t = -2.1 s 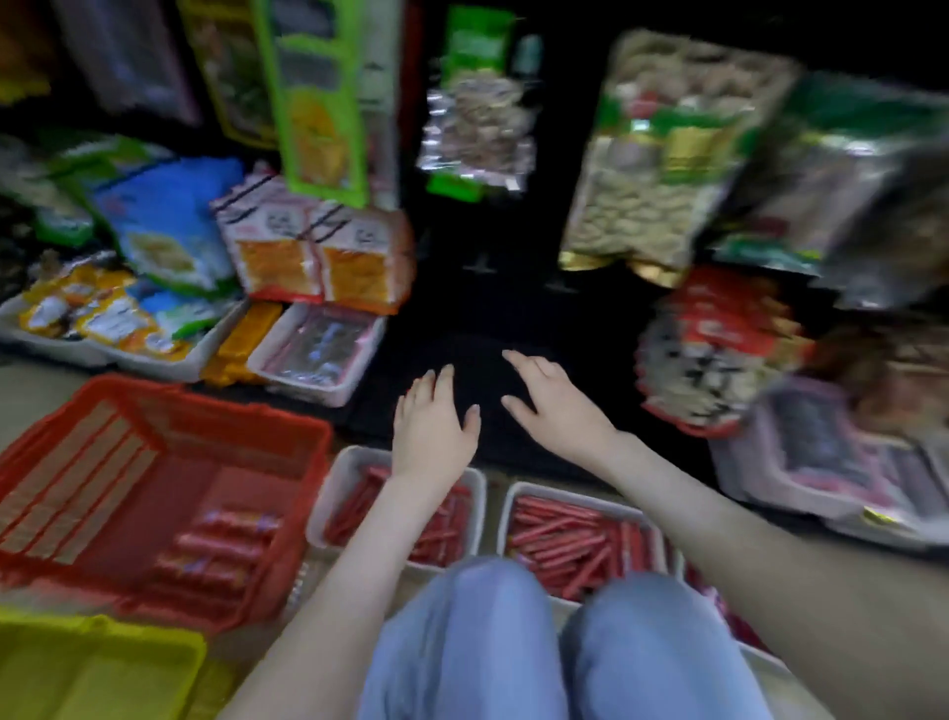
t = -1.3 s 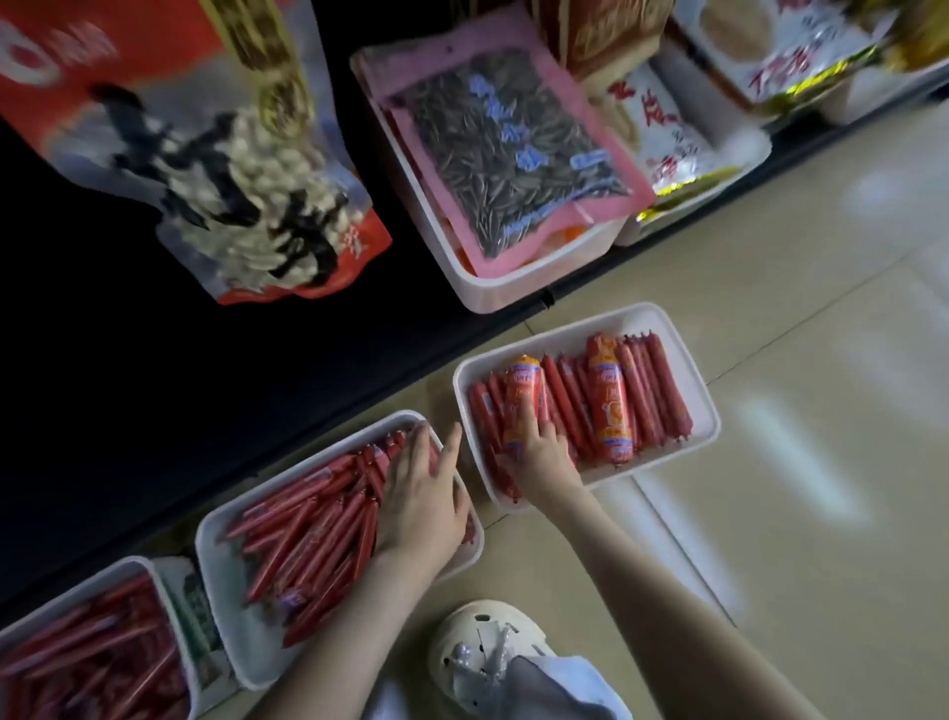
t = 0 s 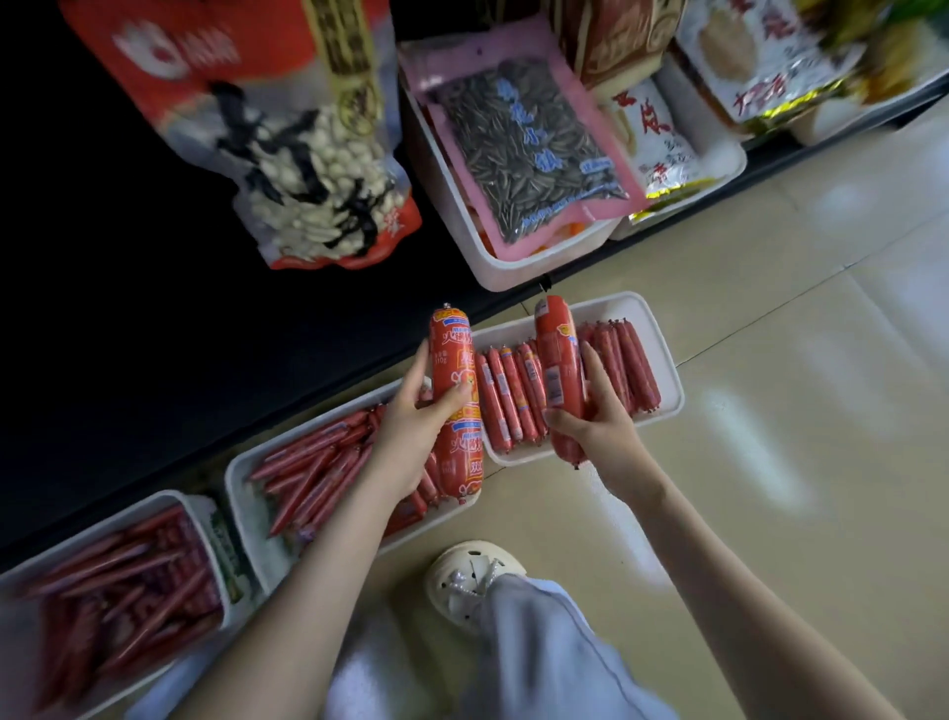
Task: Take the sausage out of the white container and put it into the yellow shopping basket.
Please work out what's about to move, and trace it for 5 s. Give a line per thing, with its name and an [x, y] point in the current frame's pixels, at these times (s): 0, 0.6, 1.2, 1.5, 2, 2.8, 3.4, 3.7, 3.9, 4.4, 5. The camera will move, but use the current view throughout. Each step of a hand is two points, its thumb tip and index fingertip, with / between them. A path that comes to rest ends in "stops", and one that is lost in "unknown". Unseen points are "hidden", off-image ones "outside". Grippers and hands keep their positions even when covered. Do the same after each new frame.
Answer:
thick red sausage with orange label: [455, 401] outside hidden outside outside outside outside outside outside outside hidden
thick red sausage with orange label: [562, 379] hidden hidden outside outside outside outside hidden hidden hidden hidden

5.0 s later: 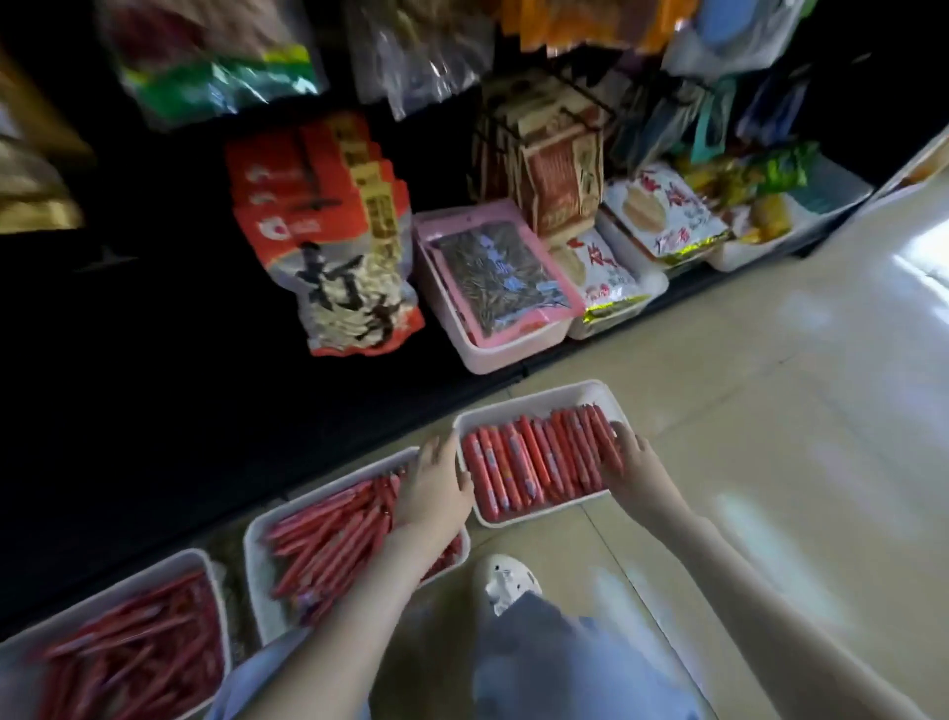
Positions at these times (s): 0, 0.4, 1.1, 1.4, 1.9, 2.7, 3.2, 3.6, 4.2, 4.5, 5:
bunch of five thin red sausages: hidden hidden hidden hidden hidden hidden hidden hidden [389, 518] [371, 539] [352, 527]
left hand: [465, 467]/[454, 422] [490, 481]/[483, 438] [475, 450]/[479, 445] [483, 461]/[489, 452] [480, 457]/[486, 440] [535, 487]/[513, 443] [521, 495]/[493, 452] [503, 476]/[485, 438] [366, 545]/[346, 505] [343, 565]/[328, 529] [328, 522]/[330, 516]
right hand: [605, 460]/[607, 437] [522, 468]/[536, 437] [483, 473]/[480, 453] [504, 471]/[502, 463] [504, 477]/[513, 467] [560, 457]/[553, 431] [581, 462]/[606, 439] [545, 471]/[568, 445] [398, 524]/[412, 469] [402, 527]/[423, 474] [376, 520]/[376, 519]

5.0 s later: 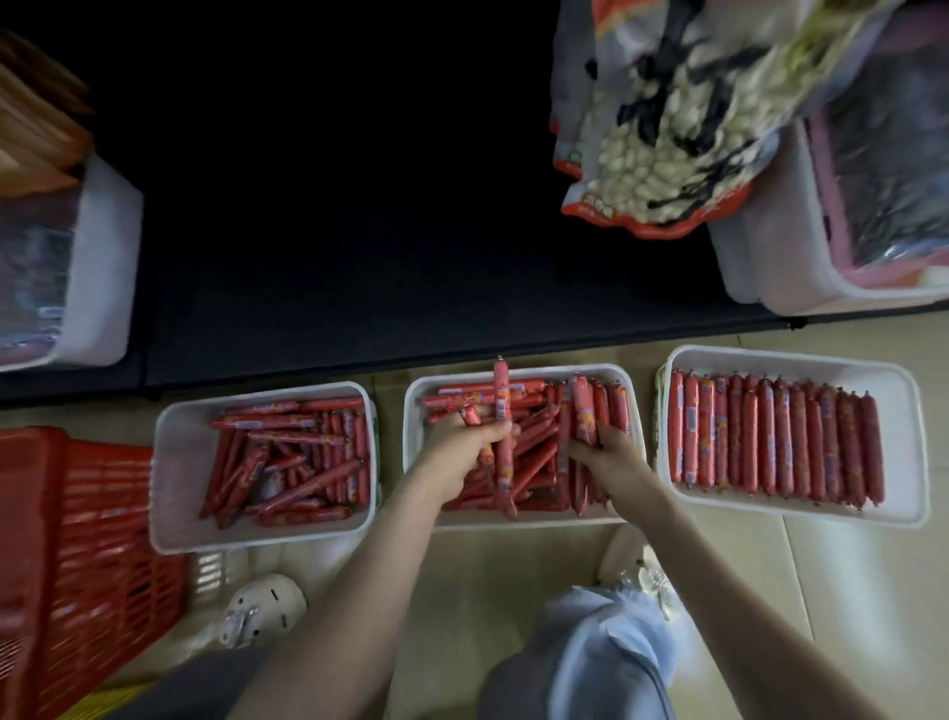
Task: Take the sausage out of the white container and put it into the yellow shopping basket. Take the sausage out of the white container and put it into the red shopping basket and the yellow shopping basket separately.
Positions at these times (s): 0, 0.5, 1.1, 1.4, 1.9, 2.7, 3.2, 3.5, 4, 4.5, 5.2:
bunch of five thin red sausages: [531, 438] [342, 505] hidden hidden outside outside outside stops
small bunch of thin red sausages: hidden hidden hidden hidden hidden hidden hidden hidden hidden [255, 444] [242, 475]
left hand: [508, 424]/[513, 418] [335, 423]/[393, 368] unknown
right hand: [563, 442]/[561, 440] [364, 505]/[332, 433] unknown

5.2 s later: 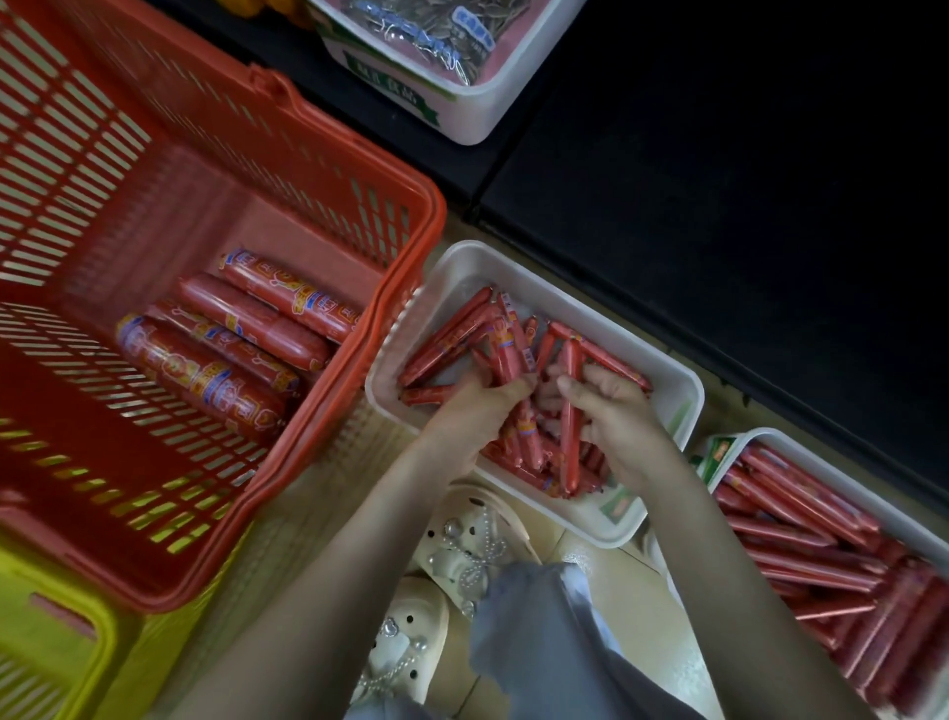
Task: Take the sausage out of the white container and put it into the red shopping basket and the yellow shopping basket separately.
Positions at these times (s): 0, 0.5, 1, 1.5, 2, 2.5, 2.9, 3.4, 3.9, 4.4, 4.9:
small bunch of thin red sausages: [522, 393] [522, 374] [494, 403] [507, 391] [496, 369] [502, 374] [500, 377] [508, 385] [466, 425] outside [74, 555]
left hand: [529, 376]/[534, 372] [535, 391]/[534, 380] [508, 396]/[514, 401] [503, 391]/[505, 394] [518, 383]/[518, 363] [527, 394]/[525, 366] [523, 392]/[522, 368] [522, 401]/[519, 371] [466, 470]/[468, 408] outside [52, 602]/[44, 591]
right hand: [558, 383]/[546, 370] [560, 390]/[558, 366] [558, 411]/[563, 376] [547, 402]/[550, 390] [566, 375]/[578, 346] [571, 390]/[602, 349] [560, 411]/[585, 367] [565, 404]/[572, 381] [481, 431]/[454, 388] outside [121, 582]/[109, 545]

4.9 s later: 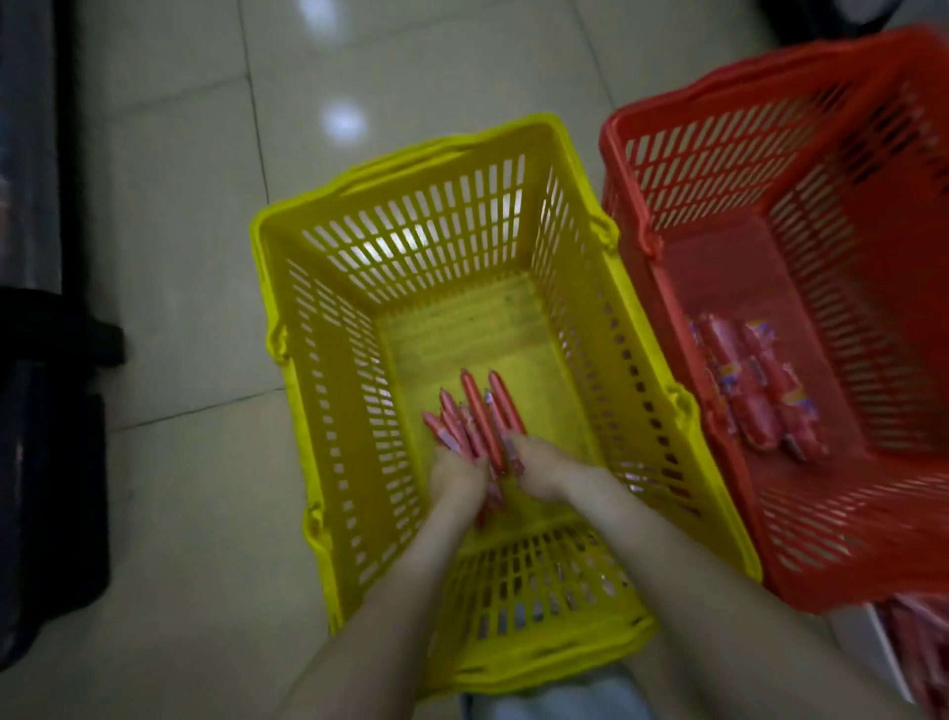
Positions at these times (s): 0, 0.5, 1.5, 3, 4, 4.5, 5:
small bunch of thin red sausages: [486, 423] [492, 446] stops
bunch of three red sausages: hidden hidden hidden [836, 579] [767, 559] [769, 559] [774, 558]
left hand: [486, 452]/[466, 433] [623, 391]/[606, 348] [902, 599]/[922, 569] outside [919, 633]/[924, 603] stops
right hand: [513, 472]/[504, 434] [663, 415]/[640, 360] outside outside [895, 691]/[901, 619] [866, 671]/[859, 614] [849, 652]/[845, 607]

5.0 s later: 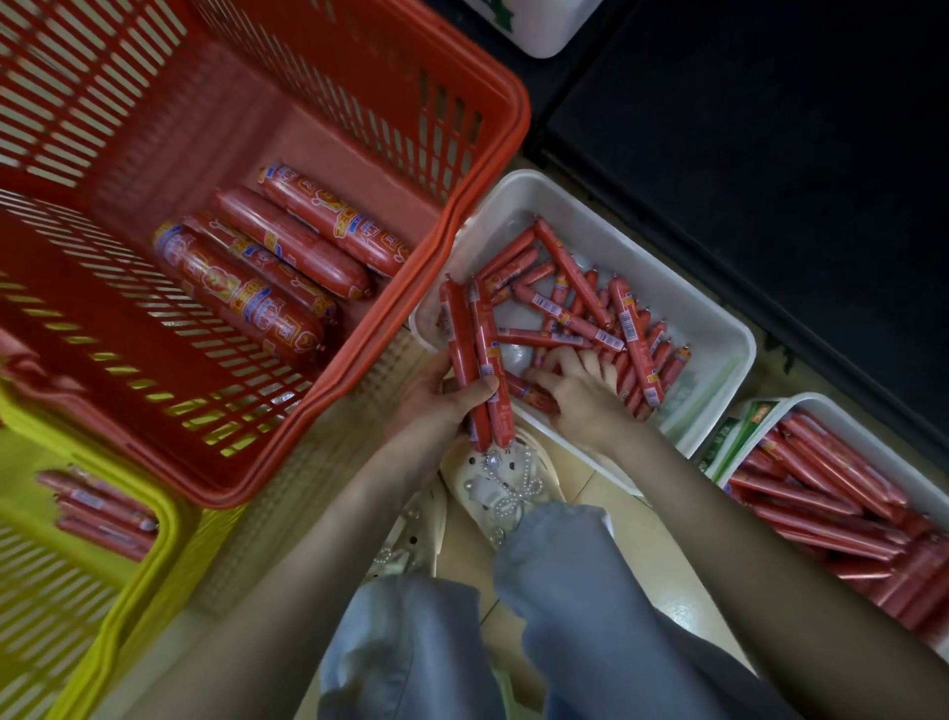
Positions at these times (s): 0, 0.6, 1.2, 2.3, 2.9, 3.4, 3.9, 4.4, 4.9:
bunch of three red sausages: [479, 362] [483, 366] [525, 373] [191, 175] [212, 194] [159, 168] stops
pair of thin red sausages: hidden hidden hidden hidden hidden hidden [566, 335] [547, 357] [546, 316]
left hand: [499, 376]/[489, 350] [502, 381]/[494, 356] [527, 383]/[521, 350] outside outside [14, 136]/outside [509, 393]/[522, 334] [516, 358]/[516, 325] [554, 321]/[573, 321]
right hand: [534, 405]/[520, 370] [520, 400]/[511, 390] [552, 375]/[520, 344] [125, 183]/[63, 117] [158, 168]/[84, 135] [166, 19]/outside [582, 361]/[592, 286] [551, 372]/[553, 358] [540, 350]/[534, 309]

